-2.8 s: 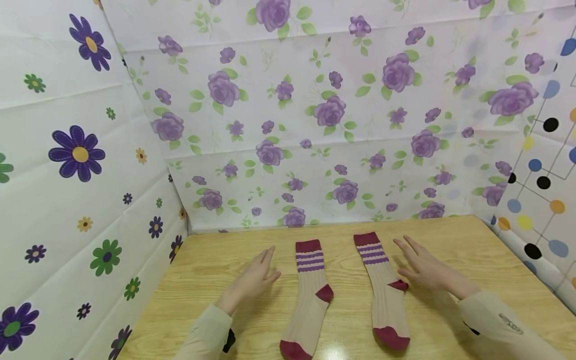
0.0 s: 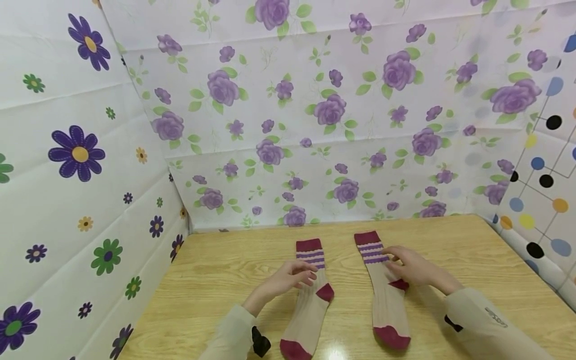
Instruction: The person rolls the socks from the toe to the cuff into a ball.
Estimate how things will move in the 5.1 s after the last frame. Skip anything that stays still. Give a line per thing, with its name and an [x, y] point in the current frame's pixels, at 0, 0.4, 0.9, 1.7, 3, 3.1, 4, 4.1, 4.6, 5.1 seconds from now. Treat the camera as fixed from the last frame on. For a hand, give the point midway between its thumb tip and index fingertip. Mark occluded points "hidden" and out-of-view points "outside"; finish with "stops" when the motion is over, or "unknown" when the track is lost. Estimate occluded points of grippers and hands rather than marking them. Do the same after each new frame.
left hand: [310, 269] [316, 269] [326, 274] [341, 274] [361, 279] [362, 279] [369, 282] [369, 283] [372, 282] [375, 287]

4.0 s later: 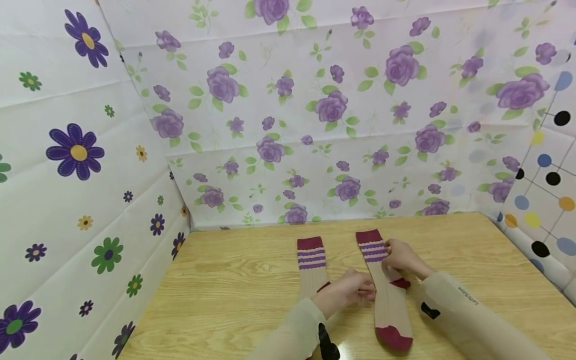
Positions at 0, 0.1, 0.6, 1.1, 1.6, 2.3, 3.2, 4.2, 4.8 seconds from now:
beige sock with purple stripes and maroon trim: [388, 288] [388, 288] [389, 289] [391, 290] [391, 289] [383, 287] [372, 284] [359, 284] [352, 286]
left hand: [370, 281] [370, 282] [374, 281] [376, 286] [379, 295] [375, 305] [362, 307] [348, 310] [340, 310]
right hand: [379, 252] [379, 253] [381, 259] [377, 257] [374, 255] [370, 248] [364, 239] [352, 239] [345, 239]

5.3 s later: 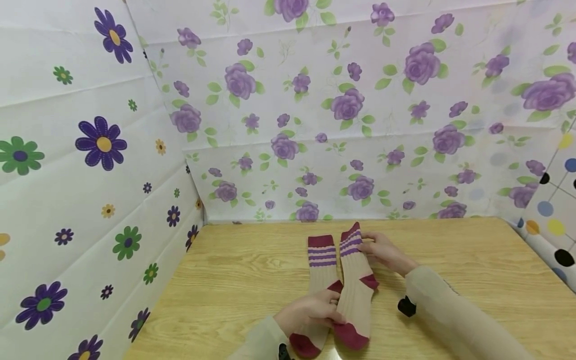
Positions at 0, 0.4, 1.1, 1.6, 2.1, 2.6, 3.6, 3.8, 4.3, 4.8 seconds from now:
beige sock with purple stripes and maroon trim: [357, 285] [352, 285] [342, 287] [336, 288] [328, 289] [322, 288] stops
left hand: [344, 309] [339, 316] [328, 318] [320, 322] [311, 321] [305, 321] [295, 318] [294, 319] [296, 318] [298, 308]
right hand: [352, 239] [347, 238] [338, 239] [332, 240] [327, 242] [321, 243] [322, 244] [324, 246] [325, 256] [323, 267]

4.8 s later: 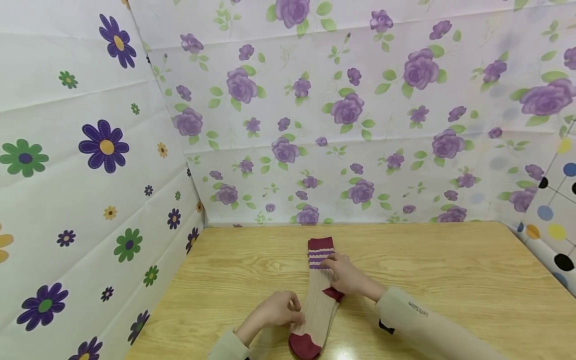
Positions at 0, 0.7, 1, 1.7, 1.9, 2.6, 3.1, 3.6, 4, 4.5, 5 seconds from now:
left hand: [298, 312] [303, 304] [304, 310] [302, 314] [301, 317] [300, 334] [299, 346] [302, 347] [304, 346] [303, 334] [306, 340]
right hand: [323, 270] [318, 283] [315, 289] [313, 303] [313, 308] [306, 329] [305, 342] [304, 349] [305, 351] [304, 337] [308, 333]

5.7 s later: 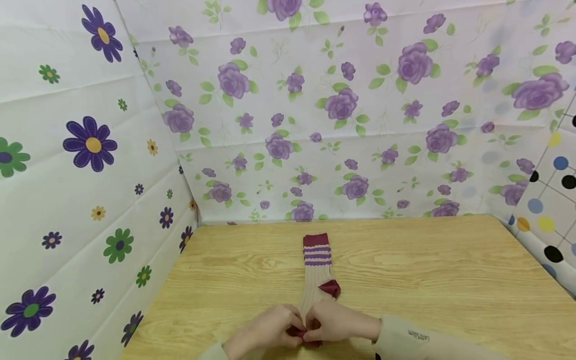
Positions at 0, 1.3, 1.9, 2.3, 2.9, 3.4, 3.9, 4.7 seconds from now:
left hand: [301, 333] [303, 327] [304, 323] [306, 317] [304, 313] [306, 318] [307, 314] [308, 309]
right hand: [304, 333] [307, 325] [309, 320] [307, 324] [310, 318] [312, 315] [312, 309] [310, 305]

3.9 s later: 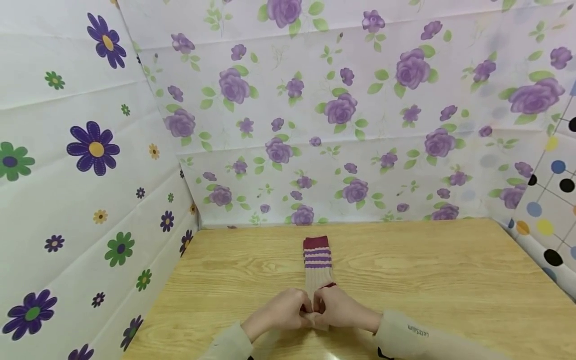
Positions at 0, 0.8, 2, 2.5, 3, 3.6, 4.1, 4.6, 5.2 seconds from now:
left hand: [307, 317] [308, 313] [308, 307] [308, 306] [307, 312] [304, 302] [304, 300] [305, 295] [308, 299]
right hand: [312, 312] [310, 309] [315, 311] [314, 308] [312, 306] [318, 305] stops

